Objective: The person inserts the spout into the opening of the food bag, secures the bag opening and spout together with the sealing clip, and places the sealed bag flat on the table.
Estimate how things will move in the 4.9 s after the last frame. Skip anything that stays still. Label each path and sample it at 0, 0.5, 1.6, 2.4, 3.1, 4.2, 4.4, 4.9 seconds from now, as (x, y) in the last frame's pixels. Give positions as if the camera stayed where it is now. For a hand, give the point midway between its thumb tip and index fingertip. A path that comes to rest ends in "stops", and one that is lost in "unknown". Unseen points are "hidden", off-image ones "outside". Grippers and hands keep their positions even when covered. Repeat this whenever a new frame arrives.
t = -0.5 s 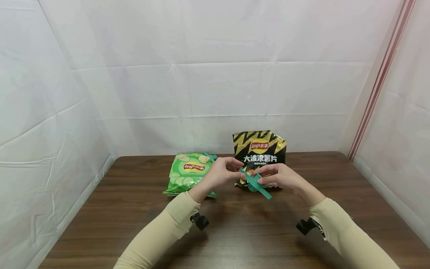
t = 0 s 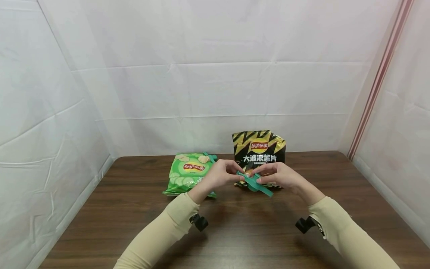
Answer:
teal sealing clip: (255, 185) (254, 185) (253, 183) (256, 187) (257, 188) (253, 192) (254, 195) (256, 204)
teal plastic spout: (255, 182) (254, 182) (257, 180) (258, 183) (257, 184) (254, 186) (252, 188) (253, 191)
left hand: (239, 174) (238, 175) (237, 176) (235, 176) (233, 177) (231, 184) (232, 188) (232, 196)

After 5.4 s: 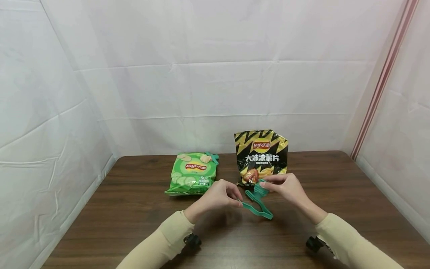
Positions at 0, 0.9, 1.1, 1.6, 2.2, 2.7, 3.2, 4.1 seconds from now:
teal plastic spout: (261, 189) (268, 191) (268, 191) (269, 191) (270, 191) (272, 188) (274, 184) (276, 180)
left hand: (237, 200) (240, 205) (240, 206) (239, 207) (239, 205) (237, 190) (231, 166) (231, 137)
right hand: (255, 179) (262, 181) (263, 181) (263, 181) (265, 180) (267, 178) (270, 174) (272, 171)

